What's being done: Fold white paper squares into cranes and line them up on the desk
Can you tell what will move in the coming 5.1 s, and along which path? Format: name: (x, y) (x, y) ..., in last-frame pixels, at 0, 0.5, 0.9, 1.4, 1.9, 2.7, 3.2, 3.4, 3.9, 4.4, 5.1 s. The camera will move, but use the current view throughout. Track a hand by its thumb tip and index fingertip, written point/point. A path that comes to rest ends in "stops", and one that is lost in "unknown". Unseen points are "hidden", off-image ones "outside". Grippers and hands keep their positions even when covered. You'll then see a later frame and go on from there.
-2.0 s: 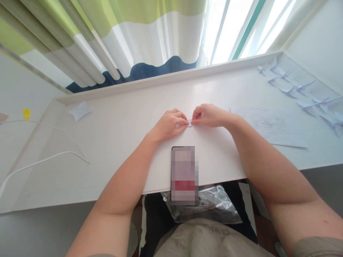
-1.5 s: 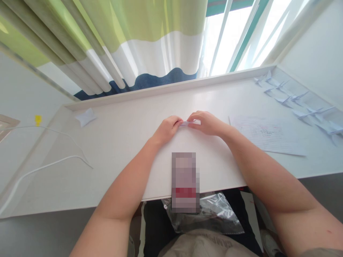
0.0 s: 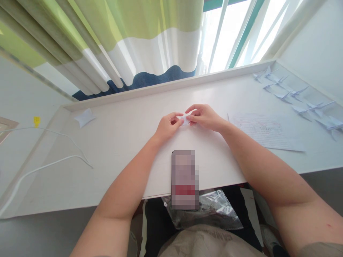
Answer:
small white folded paper: (185, 120) (185, 123) (181, 123) (182, 127) stops
left hand: (185, 120)/(183, 117) (187, 123)/(183, 124) (180, 119)/(178, 121) (181, 123)/(182, 124) (178, 128)/(180, 132) (181, 128)/(183, 122) (181, 129)/(181, 131) (181, 129)/(181, 131) (180, 129)/(180, 130) (180, 133)/(183, 127) (180, 129)/(183, 127)
right hand: (184, 120)/(186, 118) (184, 122)/(184, 117) (186, 117)/(184, 116) (186, 126)/(183, 128) (186, 127)/(183, 130) (185, 125)/(180, 124) (184, 126)/(183, 129) (184, 127)/(183, 131) (183, 126)/(182, 127) (185, 132)/(180, 128) (186, 127)/(187, 131)

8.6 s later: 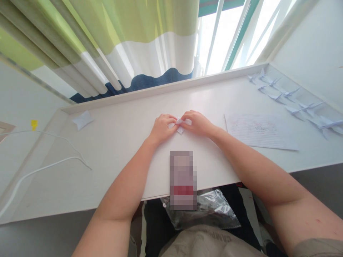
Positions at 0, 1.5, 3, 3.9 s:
right hand: (181, 124)/(180, 126) (183, 121)/(185, 125) (182, 122)/(183, 124) (186, 120)/(182, 114)

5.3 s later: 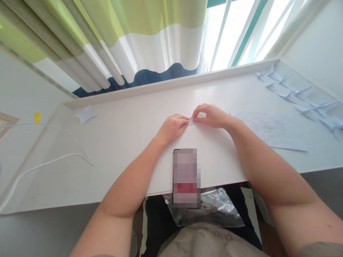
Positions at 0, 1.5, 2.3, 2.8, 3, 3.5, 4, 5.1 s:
right hand: (194, 119)/(193, 121) (191, 119)/(188, 122) (191, 111)/(200, 119) (190, 115)/(199, 121) (189, 114)/(197, 120) (194, 117)/(190, 118) (197, 111)/(192, 114) (198, 109)/(193, 111)

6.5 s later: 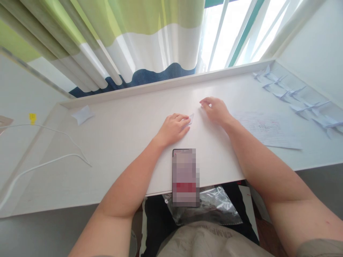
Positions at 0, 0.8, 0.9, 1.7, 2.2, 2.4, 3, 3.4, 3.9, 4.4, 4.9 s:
small white folded paper: (191, 119) (188, 123) (187, 124) (188, 128) (186, 125) (186, 126) (188, 130) (187, 131) (183, 129) (186, 122) (184, 122)
left hand: (188, 128)/(192, 123) (183, 117)/(187, 115) (182, 116)/(185, 115) (185, 121)/(186, 122) (187, 119)/(184, 122) (187, 119)/(184, 122) (189, 119)/(186, 122) (190, 118)/(186, 123) (184, 117)/(182, 120) (186, 124)/(187, 124) (182, 124)/(185, 127)
right hand: (201, 104)/(196, 106) (189, 112)/(190, 114) (187, 112)/(190, 114) (186, 122)/(187, 116) (186, 119)/(186, 120) (185, 119)/(187, 122) (185, 123)/(189, 125) (185, 125)/(190, 127) (185, 127)/(190, 128) (188, 120)/(189, 120) (186, 123)/(185, 126)

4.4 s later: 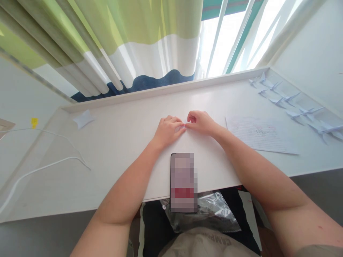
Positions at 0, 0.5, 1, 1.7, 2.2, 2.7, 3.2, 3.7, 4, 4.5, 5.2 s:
left hand: (184, 129)/(185, 128) (180, 129)/(183, 131) (181, 125)/(181, 128) (181, 125)/(181, 125) (181, 125)/(182, 122) (182, 125)/(185, 127) (182, 125)/(184, 129) (181, 124)/(183, 126) (180, 125)/(183, 125) (181, 127)/(183, 125) (180, 120)/(181, 120)

